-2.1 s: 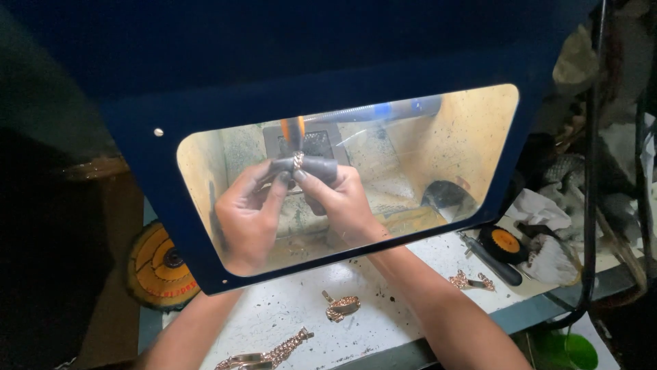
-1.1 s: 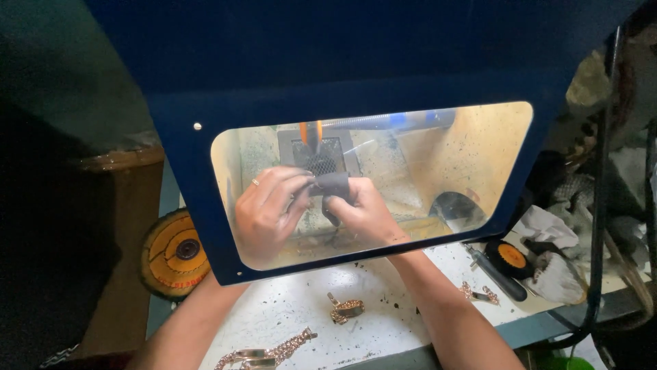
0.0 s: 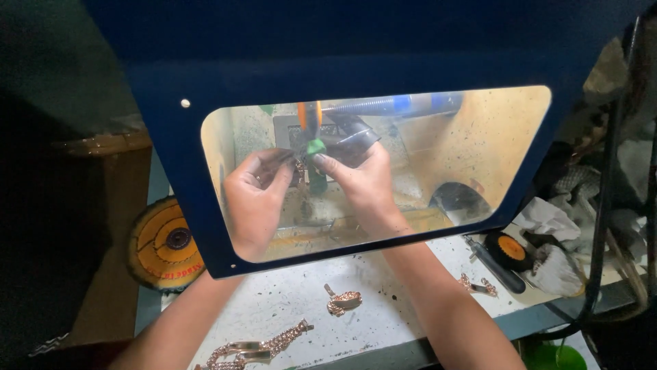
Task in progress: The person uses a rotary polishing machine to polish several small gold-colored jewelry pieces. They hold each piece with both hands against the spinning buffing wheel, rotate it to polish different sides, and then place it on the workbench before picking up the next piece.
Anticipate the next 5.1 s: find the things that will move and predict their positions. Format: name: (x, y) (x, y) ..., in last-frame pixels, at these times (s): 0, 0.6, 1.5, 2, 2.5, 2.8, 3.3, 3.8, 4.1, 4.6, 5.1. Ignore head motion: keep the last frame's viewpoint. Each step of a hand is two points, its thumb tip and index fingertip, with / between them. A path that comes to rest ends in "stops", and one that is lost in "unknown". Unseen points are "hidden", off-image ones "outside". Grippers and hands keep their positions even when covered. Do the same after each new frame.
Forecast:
gold chain bracelet: (299, 168) (293, 166) (295, 170) (305, 165) (312, 151) (312, 147) stops
left hand: (295, 162)/(294, 149) (291, 165)/(293, 150) (292, 169)/(293, 151) (301, 162)/(300, 150) (308, 148)/(306, 134) (303, 143)/(302, 128) (306, 143)/(304, 128) (308, 144)/(304, 130) (307, 142)/(304, 128) (300, 141)/(296, 128) (305, 140)/(301, 126)
right hand: (309, 152)/(327, 141) (301, 152)/(325, 124) (316, 164)/(329, 146) (296, 179)/(284, 166) (313, 149)/(312, 170) (308, 148)/(305, 169) (308, 144)/(300, 165) (307, 146)/(299, 165) (305, 146)/(298, 161) (303, 145)/(293, 163) (302, 141)/(291, 165)

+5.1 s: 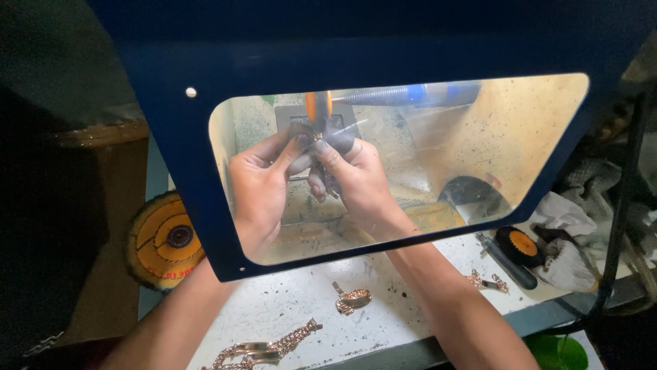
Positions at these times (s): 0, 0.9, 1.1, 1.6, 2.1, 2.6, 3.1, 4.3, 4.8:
gold chain bracelet: (318, 139) (311, 157) (309, 156) (309, 158) (318, 141) (318, 140) (318, 136) (318, 142) (310, 158)
left hand: (314, 133)/(308, 118) (295, 137)/(303, 130) (300, 135)/(300, 122) (305, 136)/(303, 117) (312, 132)/(313, 122) (310, 131)/(310, 119) (306, 132)/(309, 121) (308, 133)/(311, 124) (287, 132)/(304, 124)
right hand: (311, 133)/(299, 160) (301, 174)/(291, 163) (304, 179)/(305, 163) (302, 187)/(298, 170) (317, 140)/(317, 159) (311, 140)/(314, 158) (313, 136)/(309, 158) (311, 141)/(299, 157) (308, 178)/(304, 194)

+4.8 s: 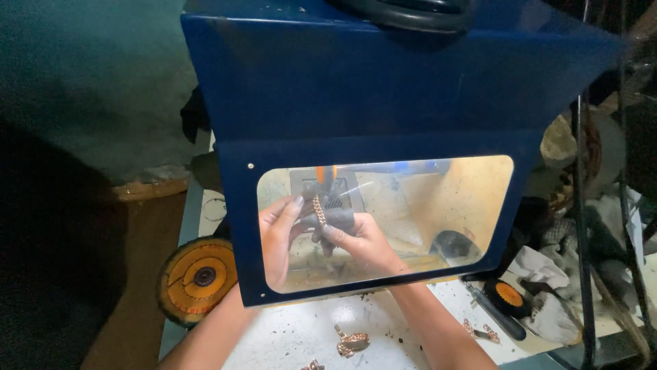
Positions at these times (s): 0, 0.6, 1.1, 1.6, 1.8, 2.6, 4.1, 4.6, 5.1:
gold chain bracelet: (319, 211) (328, 195) (327, 196) (326, 196) (328, 198) (327, 196) (324, 200) (322, 208) (326, 207)
left hand: (303, 191)/(316, 185) (318, 188)/(320, 179) (318, 189)/(318, 181) (320, 187)/(317, 179) (319, 188)/(316, 179) (323, 187)/(321, 176) (320, 189)/(317, 180) (307, 216)/(307, 198) (312, 215)/(310, 196)
right hand: (317, 227)/(314, 239) (324, 199)/(319, 212) (322, 196)/(315, 210) (322, 194)/(312, 209) (323, 197)/(313, 207) (321, 193)/(311, 212) (319, 197)/(327, 219) (319, 220)/(306, 217) (330, 223)/(320, 229)

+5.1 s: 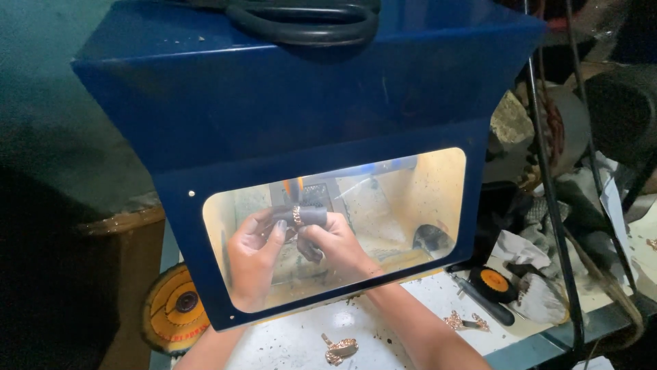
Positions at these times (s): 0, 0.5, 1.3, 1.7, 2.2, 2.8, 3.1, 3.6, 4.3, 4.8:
gold chain bracelet: (297, 216) (297, 227) (286, 226) (286, 228) (287, 228) (284, 229) (285, 229) (296, 230) (303, 236) (293, 223)
left hand: (283, 225)/(280, 206) (279, 212)/(288, 204) (279, 228)/(274, 211) (280, 228)/(273, 213) (284, 232)/(274, 212) (283, 234)/(273, 214) (283, 234)/(273, 216) (297, 236)/(292, 216) (298, 244)/(295, 234) (288, 220)/(284, 210)
right hand: (303, 231)/(293, 238) (299, 244)/(297, 253) (457, 261)/(505, 232) (443, 227)/(496, 199) (454, 311)/(490, 283) (391, 339)/(405, 343) (385, 346)/(387, 324) (361, 277)/(339, 256) (312, 222)/(324, 233) (296, 227)/(304, 240)

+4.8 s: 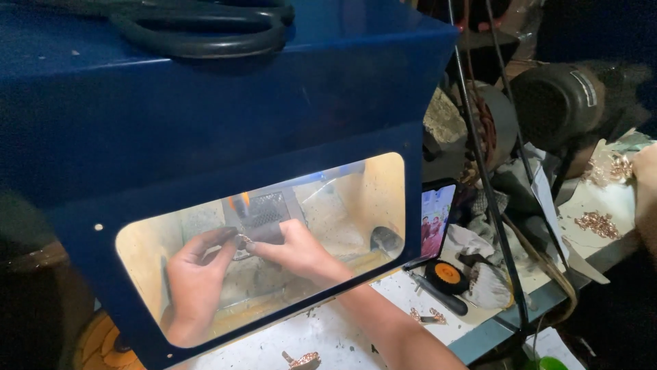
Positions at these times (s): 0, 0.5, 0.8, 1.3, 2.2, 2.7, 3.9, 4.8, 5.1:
gold chain bracelet: (244, 241) (247, 222) (247, 223) (245, 226) (243, 225) (243, 231) (249, 240) (249, 244) (244, 235)
left hand: (238, 238)/(234, 228) (229, 222)/(230, 212) (241, 225)/(237, 212) (240, 227)/(234, 215) (241, 222)/(234, 217) (239, 238)/(230, 225) (248, 243)/(243, 234) (231, 229)/(231, 224) (233, 224)/(233, 220)
right hand: (247, 245)/(256, 258) (247, 229)/(240, 236) (248, 224)/(237, 221) (241, 230)/(244, 245) (241, 228)/(246, 246) (243, 238)/(250, 256) (257, 234)/(251, 236) (235, 249)/(237, 221) (247, 242)/(233, 240)

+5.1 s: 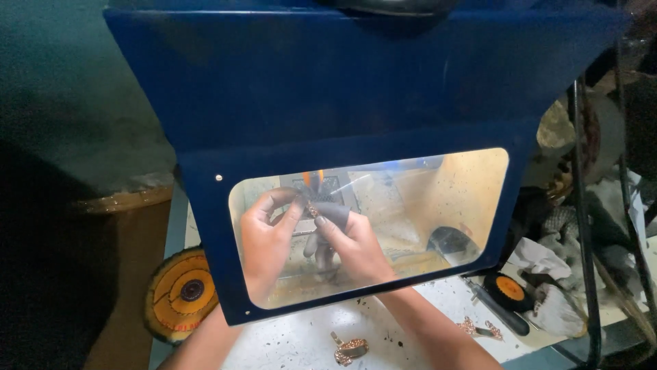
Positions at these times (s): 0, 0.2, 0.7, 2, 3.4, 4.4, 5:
gold chain bracelet: (312, 211) (318, 199) (318, 197) (318, 213) (315, 203) stops
left hand: (304, 199)/(303, 195) (312, 182)/(316, 185) (313, 189)/(313, 185) (305, 187)/(306, 182) (304, 183)/(304, 182) (302, 186)/(300, 181) (307, 186)/(306, 181)
right hand: (315, 219)/(300, 214) (318, 203)/(307, 207) (316, 201)/(304, 215) (312, 196)/(298, 216) (309, 213)/(302, 212) (308, 205)/(300, 212) (308, 193)/(313, 227)

